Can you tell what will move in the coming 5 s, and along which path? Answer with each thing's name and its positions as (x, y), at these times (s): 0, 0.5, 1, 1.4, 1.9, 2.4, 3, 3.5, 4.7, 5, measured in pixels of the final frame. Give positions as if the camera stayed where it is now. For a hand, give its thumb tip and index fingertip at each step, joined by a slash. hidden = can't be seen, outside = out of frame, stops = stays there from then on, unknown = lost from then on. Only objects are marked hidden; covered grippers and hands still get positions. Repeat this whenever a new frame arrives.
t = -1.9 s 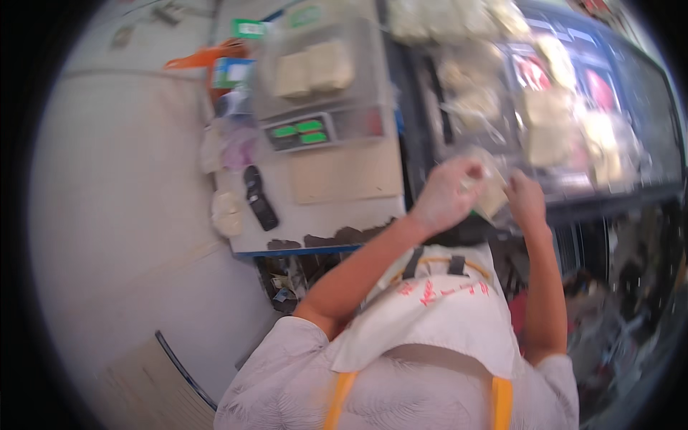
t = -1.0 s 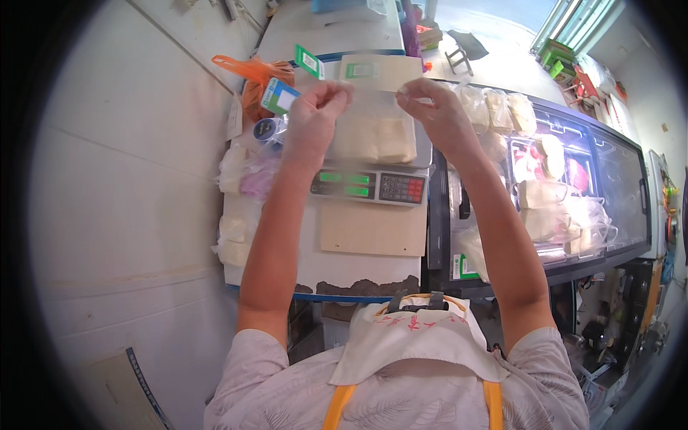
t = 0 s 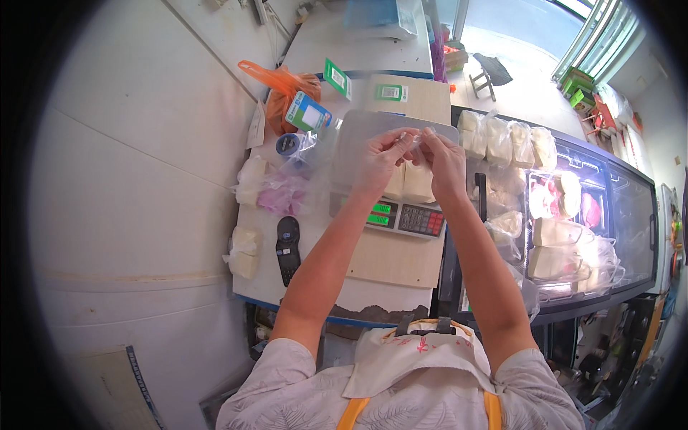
clear bag of dough wrappers: (407, 178) (406, 182) (401, 173) (399, 172) (502, 188) (508, 181) stops
clear bag of dough wrappers: (554, 261) (554, 261) (554, 261) (554, 261) (554, 261) (554, 261) (567, 265) (559, 251) (398, 154) (398, 154)
left hand: (411, 139)/(417, 134) (406, 135)/(413, 137) (373, 141)/(366, 139) (334, 200)/(336, 196) (389, 286)/(391, 286) (452, 292)/(452, 290) (571, 260)/(566, 265) (576, 215)/(571, 228) (338, 273)/(343, 277) (361, 270)/(363, 273)
right hand: (426, 132)/(417, 144) (409, 159)/(409, 156) (422, 193)/(423, 184) (416, 161)/(414, 155) (516, 176)/(515, 174) (513, 202)/(514, 185) (588, 267)/(583, 267) (616, 234)/(609, 222) (506, 290)/(502, 283) (471, 281)/(467, 276)

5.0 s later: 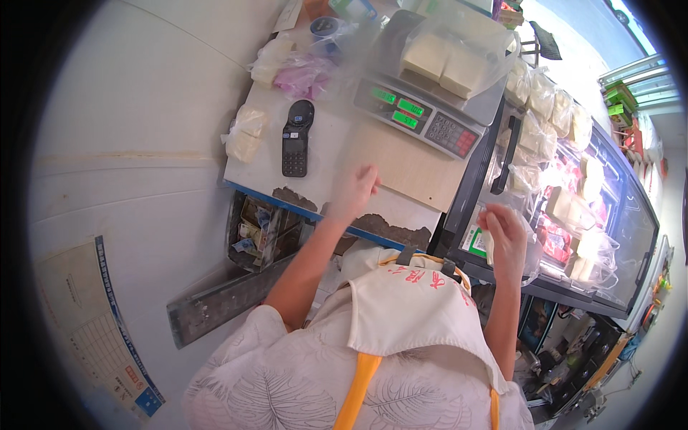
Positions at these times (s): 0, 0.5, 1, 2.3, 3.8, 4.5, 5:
thin stack of dough wrappers: hidden hidden hidden (460, 202) (523, 270) (507, 250) (493, 243)
left hand: (375, 170)/(375, 176) (449, 7)/(434, 3) (422, 18)/(419, 23) (448, 176)/(467, 198) (526, 259)/(527, 255) (523, 233)/(524, 222) (517, 233)/(512, 228)
right hand: (492, 215)/(487, 209) (475, 39)/(463, 34) (444, 49)/(443, 49) (454, 229)/(457, 212) (546, 269)/(543, 260) (518, 256)/(519, 249) (505, 241)/(508, 236)

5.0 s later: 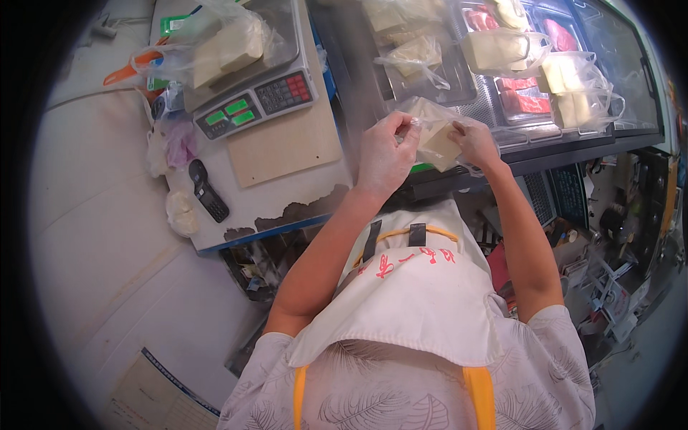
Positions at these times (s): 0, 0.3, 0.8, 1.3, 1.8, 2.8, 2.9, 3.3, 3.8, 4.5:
clear bag of dough wrappers: (230, 48) (230, 48) (230, 48) (230, 48) (248, 49) (228, 51) stops
thin stack of dough wrappers: hidden hidden hidden hidden (261, 37) (195, 23) (192, 19) (243, 94) (412, 118) (446, 144)
left hand: (419, 126)/(414, 125) (421, 124)/(415, 122) (422, 117)/(419, 111) (354, 142)/(355, 139) (328, 153)/(330, 150) (329, 155)/(330, 153) (330, 155)/(333, 153) (322, 138)/(335, 131) (353, 126)/(378, 130) (428, 122)/(420, 121)
right hand: (451, 135)/(452, 126) (453, 136)/(451, 124) (463, 137)/(463, 125) (221, 18)/(221, 16) (248, 21)/(251, 18) (187, 14)/(191, 3) (184, 8)/outside (240, 67)/(240, 51) (433, 104)/(436, 87) (469, 134)/(468, 128)

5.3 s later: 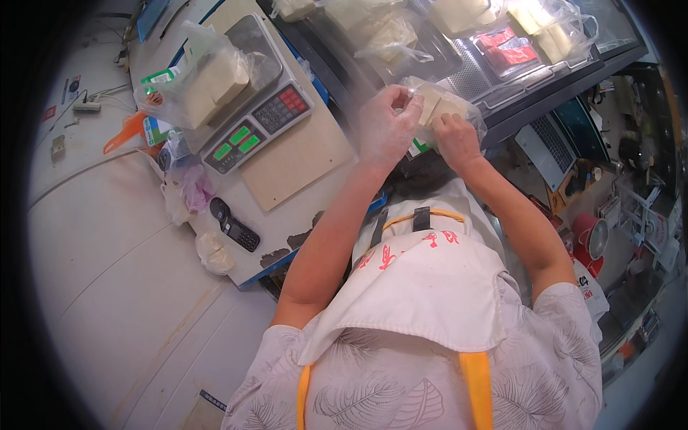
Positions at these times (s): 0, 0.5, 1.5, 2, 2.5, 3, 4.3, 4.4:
clear bag of dough wrappers: (215, 86) (215, 86) (225, 85) (229, 88) (215, 88) stops
open plastic bag of spare wrappers: (441, 110) (442, 108) (387, 112) (387, 112) (387, 112) (387, 112) (436, 109) (437, 109)
thin stack of dough wrappers: hidden hidden hidden (229, 69) (189, 78) (299, 157) (444, 118) (444, 119)
left hand: (419, 98)/(414, 100) (418, 97)/(415, 102) (344, 153)/(353, 156) (342, 148)/(353, 152) (307, 139)/(321, 139) (296, 145)/(316, 129) (417, 94)/(414, 100) (417, 95)/(414, 99)
right hand: (440, 132)/(440, 129) (445, 131)/(453, 126) (225, 61)/(222, 57) (225, 60)/(226, 59) (187, 66)/(186, 61) (326, 169)/(310, 159) (450, 106)/(451, 103) (450, 105)/(452, 103)

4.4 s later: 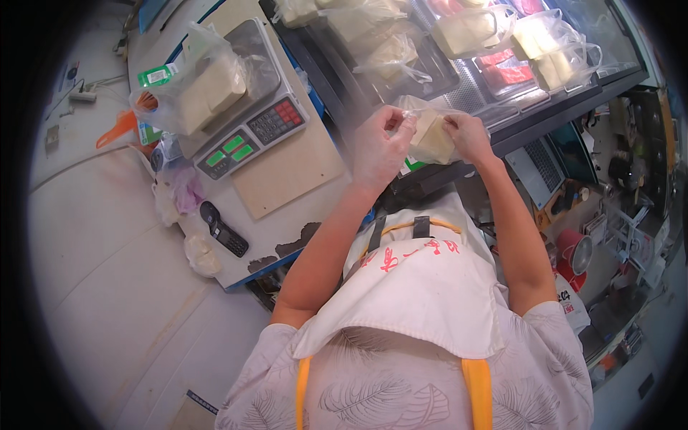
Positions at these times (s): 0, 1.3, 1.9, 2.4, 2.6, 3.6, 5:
left hand: (412, 119)/(409, 123) (421, 110)/(417, 115) (420, 107)/(416, 112) (387, 115)/(374, 107) (232, 118)/(217, 125) (175, 89)/(179, 84) (180, 92)/(184, 87)
right hand: (444, 126)/(445, 123) (425, 139)/(437, 113) (421, 140)/(425, 110) (441, 142)/(441, 125) (385, 112)/(386, 96) (175, 71)/(175, 75) (205, 85)/(200, 83)

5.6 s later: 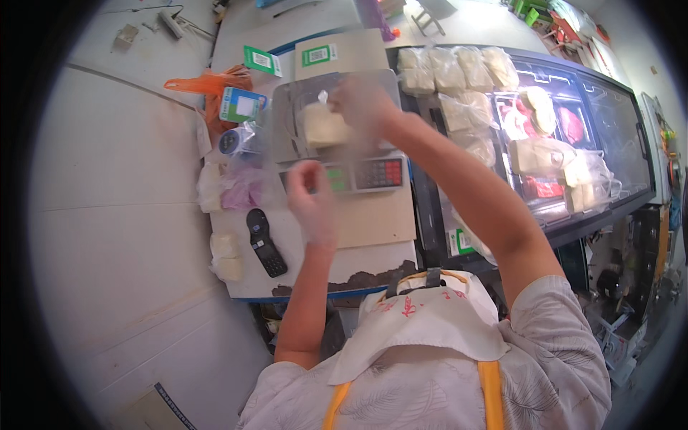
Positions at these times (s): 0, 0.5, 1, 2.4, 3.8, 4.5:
clear bag of dough wrappers: (330, 124) (527, 129) (533, 180) (536, 157) stops
small knotted bag of dough wrappers: (483, 156) (480, 177) (494, 173) (309, 248) (417, 241) (417, 241)
left hand: (323, 169)/(320, 165) (483, 173)/(475, 159) (479, 176)/(474, 173) (389, 248)/(384, 237) (521, 297)/(525, 288) (554, 176)/(543, 171)
right hand: (339, 109)/(339, 108) (554, 119)/(552, 112) (560, 175)/(558, 168) (345, 312)/(334, 303) (565, 291)/(563, 272) (576, 172)/(583, 165)

